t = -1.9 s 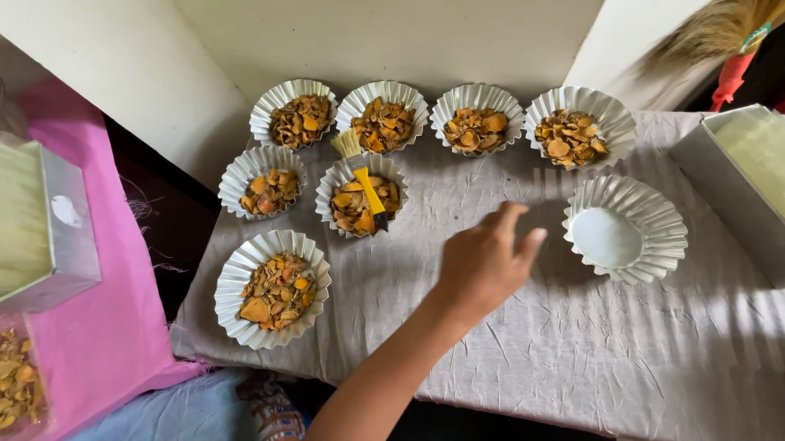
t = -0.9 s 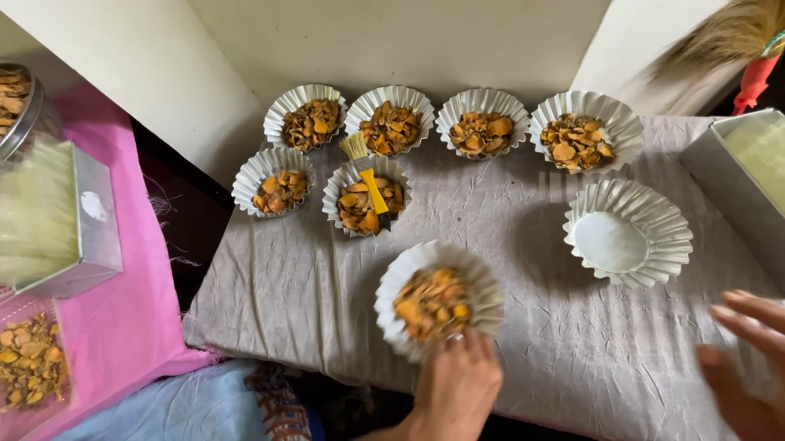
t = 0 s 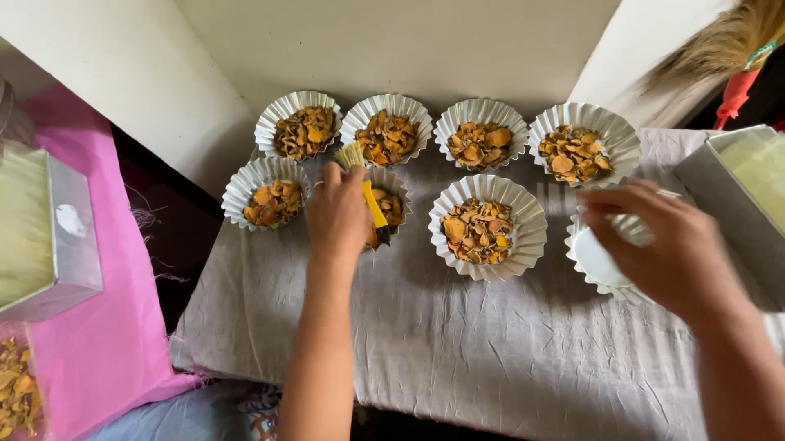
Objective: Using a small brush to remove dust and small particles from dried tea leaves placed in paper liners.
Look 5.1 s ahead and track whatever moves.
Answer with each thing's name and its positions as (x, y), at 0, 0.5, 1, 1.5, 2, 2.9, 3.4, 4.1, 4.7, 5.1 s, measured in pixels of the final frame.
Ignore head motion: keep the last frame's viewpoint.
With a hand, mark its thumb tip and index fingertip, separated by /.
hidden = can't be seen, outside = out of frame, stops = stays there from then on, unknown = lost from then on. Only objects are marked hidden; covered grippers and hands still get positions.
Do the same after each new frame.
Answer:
small yellow-handled brush: (369, 196) (371, 189) (408, 188) (461, 218) (439, 199) (429, 213) (423, 205) (425, 200) (482, 241) (481, 247)
large dried orange slice: (455, 229) (486, 224) (519, 219) hidden hidden (599, 254) stops
left hand: (357, 201)/(365, 174) (357, 198)/(374, 178) (448, 191)/(449, 182) (484, 215)/(483, 205) (460, 202)/(455, 191) (461, 211)/(461, 201) (451, 206)/(449, 195) (448, 199)/(444, 188) (497, 234)/(496, 224) (500, 241)/(501, 233)
right hand: (586, 226)/(578, 206) (454, 241)/(451, 227) (530, 214)/(513, 193) (522, 233)/(503, 201) (603, 239)/(596, 206) (500, 229)/(497, 219) (592, 234)/(587, 223) (494, 228)/(497, 221) (519, 216)/(511, 209) (532, 212)/(525, 200)

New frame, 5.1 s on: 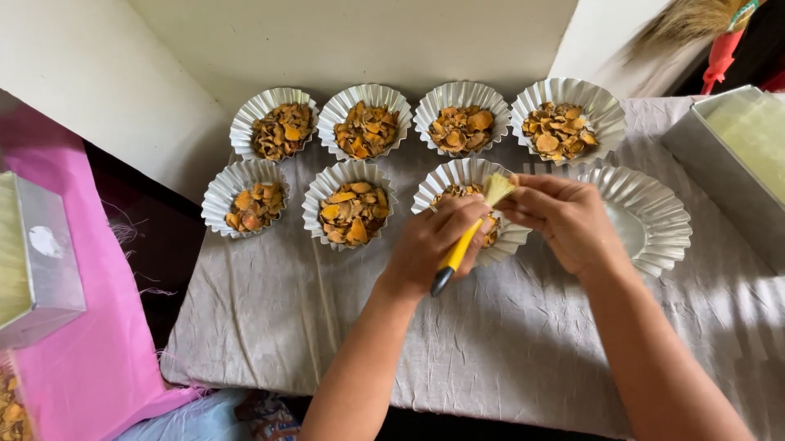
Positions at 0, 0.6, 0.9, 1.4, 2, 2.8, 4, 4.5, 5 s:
small yellow-handled brush: (469, 234) (417, 204) (420, 208) (405, 197) (410, 198) (409, 207) (410, 202) (435, 214) (417, 204)
small dried yellow slice: hidden hidden (492, 224) (541, 175) hidden hidden hidden hidden hidden
left hand: (488, 226)/(488, 218) (443, 190)/(436, 179) (444, 190)/(438, 180) (432, 189)/(431, 184) (435, 189)/(431, 181) (439, 198)/(438, 190) (437, 191)/(433, 182) (462, 202)/(456, 191) (442, 193)/(434, 181)
right hand: (519, 194)/(511, 182) (480, 223)/(476, 209) (467, 218)/(467, 210) (552, 181)/(549, 174) (498, 226)/(491, 220) (509, 186)/(503, 186) (481, 214)/(475, 204) (491, 196)/(489, 183) (593, 211)/(604, 200)

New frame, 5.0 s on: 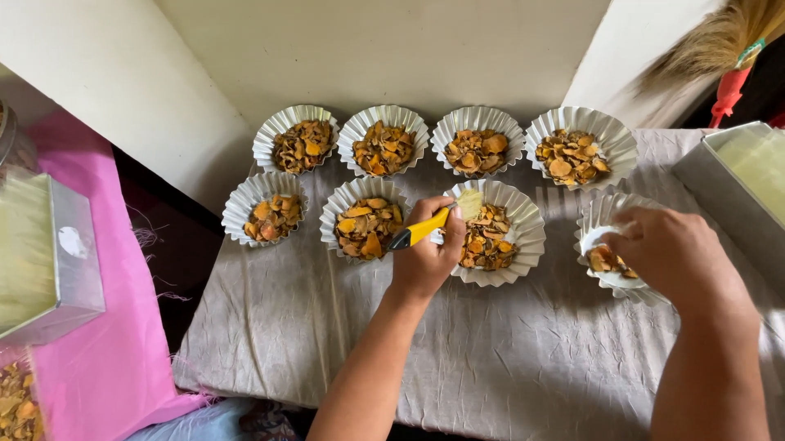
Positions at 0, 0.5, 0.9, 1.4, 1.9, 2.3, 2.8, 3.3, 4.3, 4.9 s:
small yellow-handled brush: (433, 223) (432, 218) (452, 232) (423, 217) (428, 216) (429, 218) (429, 217) (428, 218) (434, 227) (436, 223)
dried orange slice: hidden hidden (509, 223) (589, 222) hidden hidden hidden hidden hidden hidden
left hand: (457, 214)/(450, 202) (453, 208)/(448, 199) (477, 224)/(474, 214) (457, 213)/(454, 209) (455, 207)/(453, 201) (459, 208)/(456, 201) (456, 209)/(454, 202) (458, 209)/(455, 203) (465, 219)/(461, 210) (459, 212)/(456, 204)
right hand: (605, 238)/(615, 227) (480, 248)/(481, 241) (505, 223)/(503, 215) (593, 229)/(588, 221) (495, 294)/(493, 284) (497, 266)/(499, 261) (485, 252)/(495, 251) (487, 244)/(494, 246) (628, 243)/(637, 260) (484, 241)/(493, 231)

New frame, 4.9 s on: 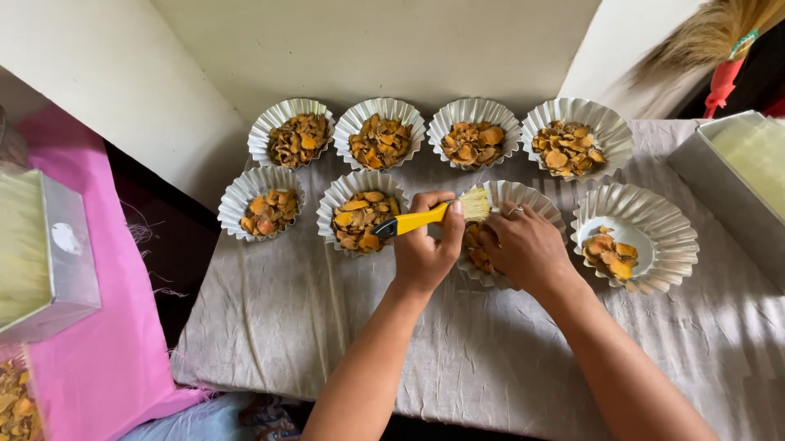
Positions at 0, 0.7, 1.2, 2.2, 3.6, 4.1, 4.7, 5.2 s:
small yellow-handled brush: (433, 216) (425, 226) (425, 217) (452, 228) (443, 225) (426, 214) (418, 215) (475, 236)
dried brown slice: hidden hidden hidden hidden hidden hidden (504, 228) (521, 220)
left hand: (456, 205)/(453, 197) (462, 219)/(462, 209) (455, 209)/(450, 199) (481, 223)/(479, 214) (474, 220)/(471, 211) (457, 205)/(454, 198) (455, 211)/(453, 203) (501, 231)/(498, 217)
right hand: (480, 234)/(490, 224) (541, 212)/(524, 210) (622, 238)/(625, 234) (522, 216)/(519, 218) (507, 230)/(496, 229) (511, 242)/(514, 235) (508, 231)/(506, 218) (526, 222)/(518, 214)

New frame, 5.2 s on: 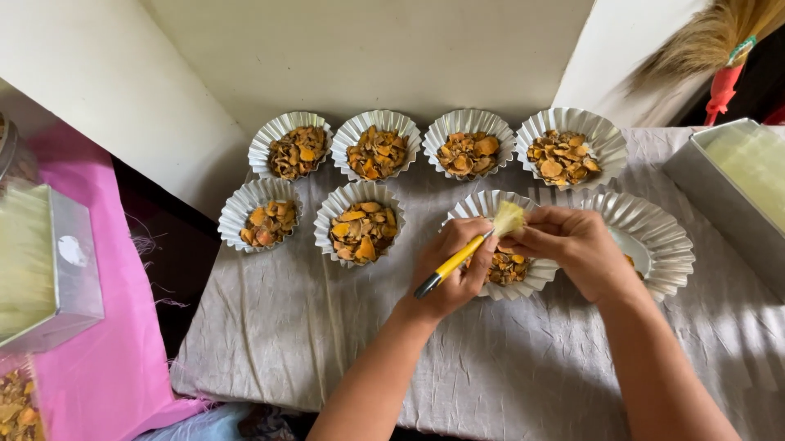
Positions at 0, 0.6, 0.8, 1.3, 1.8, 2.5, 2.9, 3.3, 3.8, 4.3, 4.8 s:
small yellow-handled brush: (469, 249) (433, 237) (427, 235) (427, 236) (436, 245) (464, 255) (444, 243) stops
bright orange dried slice: hidden hidden hidden hidden (496, 239) (524, 211) (618, 271) stops
left hand: (494, 244)/(491, 230) (459, 226)/(454, 214) (455, 223)/(448, 212) (453, 222)/(447, 212) (468, 235)/(461, 223) (486, 247)/(483, 242) (467, 233)/(463, 227) (466, 230)/(460, 223) stops
right hand: (520, 235)/(512, 226) (532, 246)/(525, 231) (478, 273)/(471, 261) (477, 277)/(472, 266) (501, 239)/(501, 233) (534, 224)/(535, 217) (597, 233)/(599, 233) (491, 254)/(496, 247) (501, 253)/(499, 248) (511, 272)/(502, 257) (504, 263)/(498, 253)

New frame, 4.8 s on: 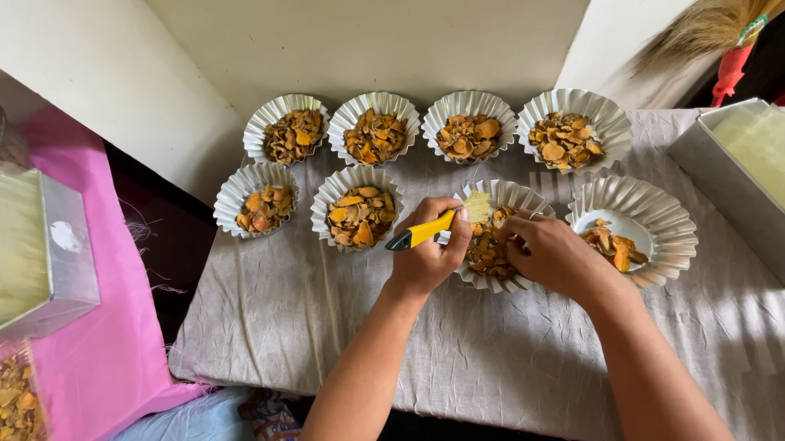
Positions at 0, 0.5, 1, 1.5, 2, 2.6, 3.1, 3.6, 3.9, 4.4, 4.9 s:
small yellow-handled brush: (439, 224) (439, 224) (440, 225) (445, 223) (450, 232) (444, 223) (443, 224) (463, 240) (442, 224) (446, 225) (468, 236)
left hand: (469, 215)/(459, 204) (468, 214)/(459, 205) (468, 214)/(460, 204) (474, 216)/(466, 207) (482, 224)/(479, 216) (472, 215)/(465, 207) (475, 218)/(466, 206) (490, 229)/(487, 220) (467, 214)/(461, 203) (472, 214)/(463, 204) (489, 233)/(487, 225)
right hand: (506, 248)/(499, 238) (517, 260)/(508, 252) (508, 255)/(509, 251) (515, 239)/(506, 220) (519, 217)/(520, 204) (542, 226)/(536, 218) (505, 238)/(503, 232) (521, 228)/(516, 197) (613, 232)/(616, 224) (505, 256)/(498, 245) (524, 237)/(518, 224)

